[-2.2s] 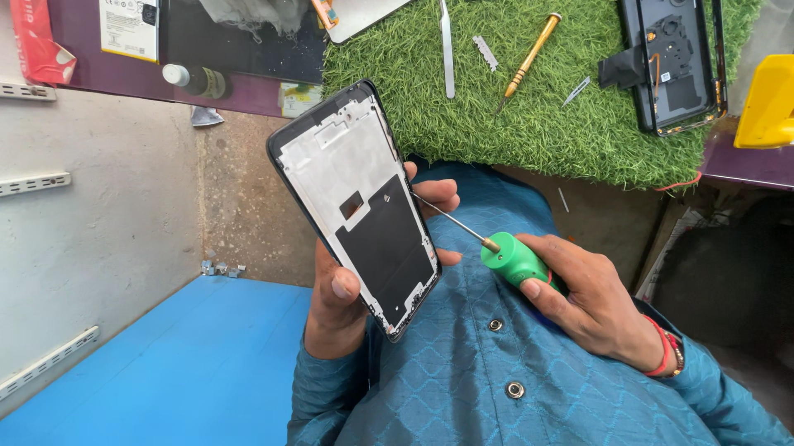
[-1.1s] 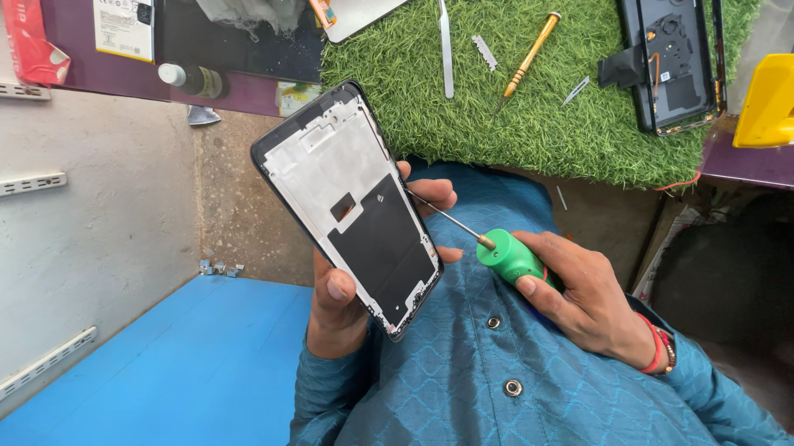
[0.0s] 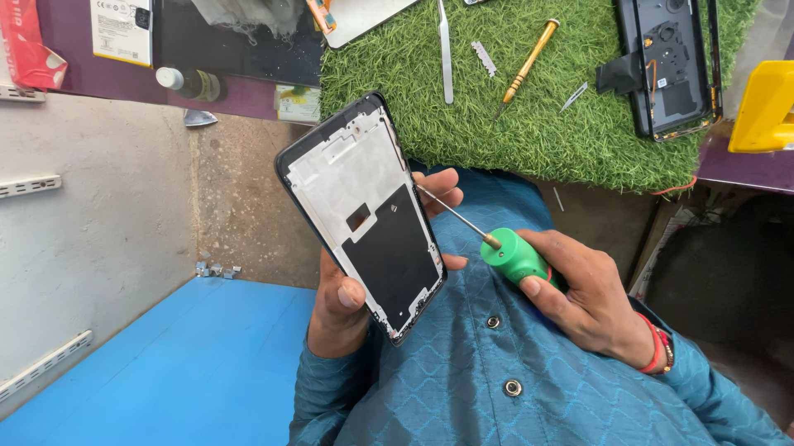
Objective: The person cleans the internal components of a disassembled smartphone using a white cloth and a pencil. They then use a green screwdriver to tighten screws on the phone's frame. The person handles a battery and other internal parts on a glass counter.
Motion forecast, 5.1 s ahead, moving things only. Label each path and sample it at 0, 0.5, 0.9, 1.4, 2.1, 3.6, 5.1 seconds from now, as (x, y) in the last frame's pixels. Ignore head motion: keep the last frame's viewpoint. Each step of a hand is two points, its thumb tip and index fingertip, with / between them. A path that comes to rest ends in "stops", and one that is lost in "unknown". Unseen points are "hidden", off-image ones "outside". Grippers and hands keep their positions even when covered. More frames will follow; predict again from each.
black and silver phone frame: (363, 218) (379, 224) (424, 245) (442, 256) (451, 266) (423, 248) (338, 225)
green electric screwdriver: (514, 256) (522, 245) (591, 198) (603, 174) (595, 190) (605, 115) (516, 255)
left hand: (360, 292)/(409, 162) (362, 301)/(415, 162) (417, 327)/(451, 196) (433, 336)/(462, 212) (446, 340)/(477, 225) (383, 292)/(468, 207) (329, 268)/(379, 154)
right hand: (529, 279)/(515, 236) (544, 269)/(526, 229) (513, 236)/(548, 182) (500, 197)/(538, 157) (501, 199)/(539, 170) (535, 145)/(569, 112) (530, 278)/(513, 225)

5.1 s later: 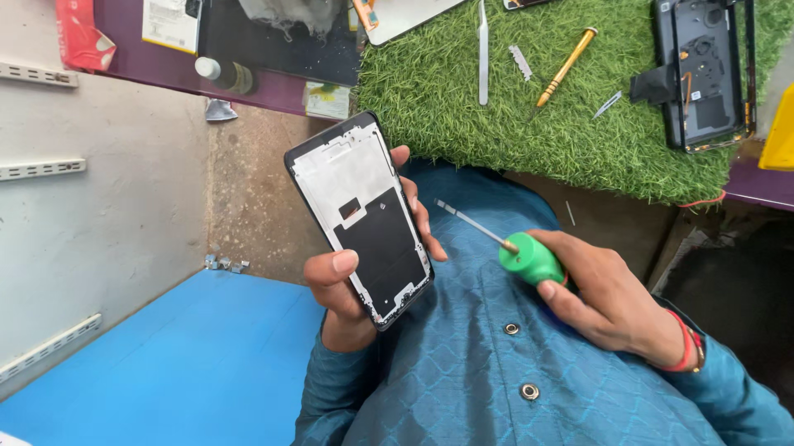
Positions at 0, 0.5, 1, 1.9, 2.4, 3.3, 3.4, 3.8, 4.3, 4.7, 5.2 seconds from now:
black and silver phone frame: (360, 218) (364, 221) (372, 227) (386, 235) (396, 239) (379, 246) (377, 231) (388, 238) (393, 242) stops
left hand: (351, 259)/(401, 153) (349, 262)/(410, 159) (358, 267)/(418, 165) (405, 288)/(397, 161) (417, 291)/(417, 167) (371, 285)/(411, 166) (374, 281)/(414, 166) (390, 285)/(422, 171) (398, 292)/(430, 177) (395, 293)/(432, 179) (397, 296)/(438, 183)
right hand: (542, 282)/(527, 230) (536, 302)/(520, 247) (535, 296)/(521, 243) (536, 296)/(522, 245) (535, 291)/(525, 240) (537, 293)/(526, 242) (538, 298)/(525, 247) (536, 296)/(525, 245) stops

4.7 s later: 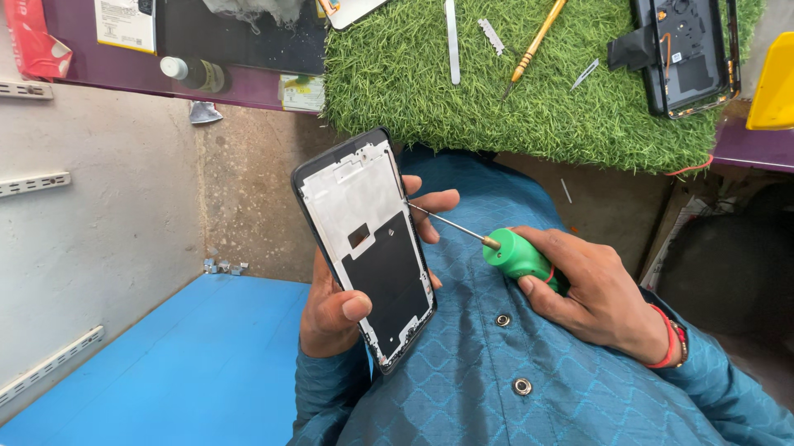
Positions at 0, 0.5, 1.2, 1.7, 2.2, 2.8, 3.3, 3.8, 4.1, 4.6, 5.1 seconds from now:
black and silver phone frame: (366, 247) (369, 251) (372, 254) (373, 258) (365, 260) (367, 264) (369, 270) (374, 270) stops
left hand: (366, 303)/(407, 176) (368, 306)/(413, 180) (371, 315)/(417, 183) (368, 320)/(421, 185) (351, 317)/(421, 187) (355, 328)/(428, 194) (351, 328)/(437, 199) (355, 331)/(441, 197) (363, 339)/(434, 191) (361, 342)/(424, 187) (365, 339)/(428, 191)

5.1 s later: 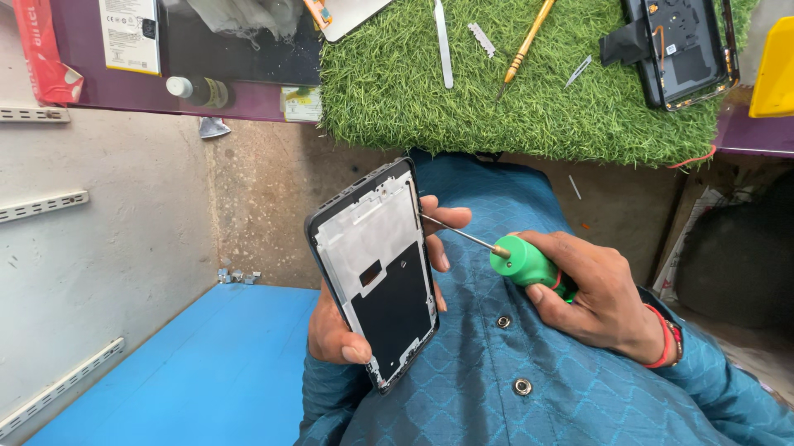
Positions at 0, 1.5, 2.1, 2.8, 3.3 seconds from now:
black and silver phone frame: (375, 273) (380, 279) (357, 256) stops
green electric screwdriver: (522, 263) (541, 245) (519, 270) stops
left hand: (363, 345)/(425, 196) (373, 353)/(418, 192) (355, 336)/(386, 174) (367, 341)/(388, 177) (373, 342)/(379, 179)
right hand: (536, 290)/(520, 239) (544, 271)/(538, 225) (529, 298)/(513, 247) (527, 292)/(513, 240) (524, 295)/(509, 245)

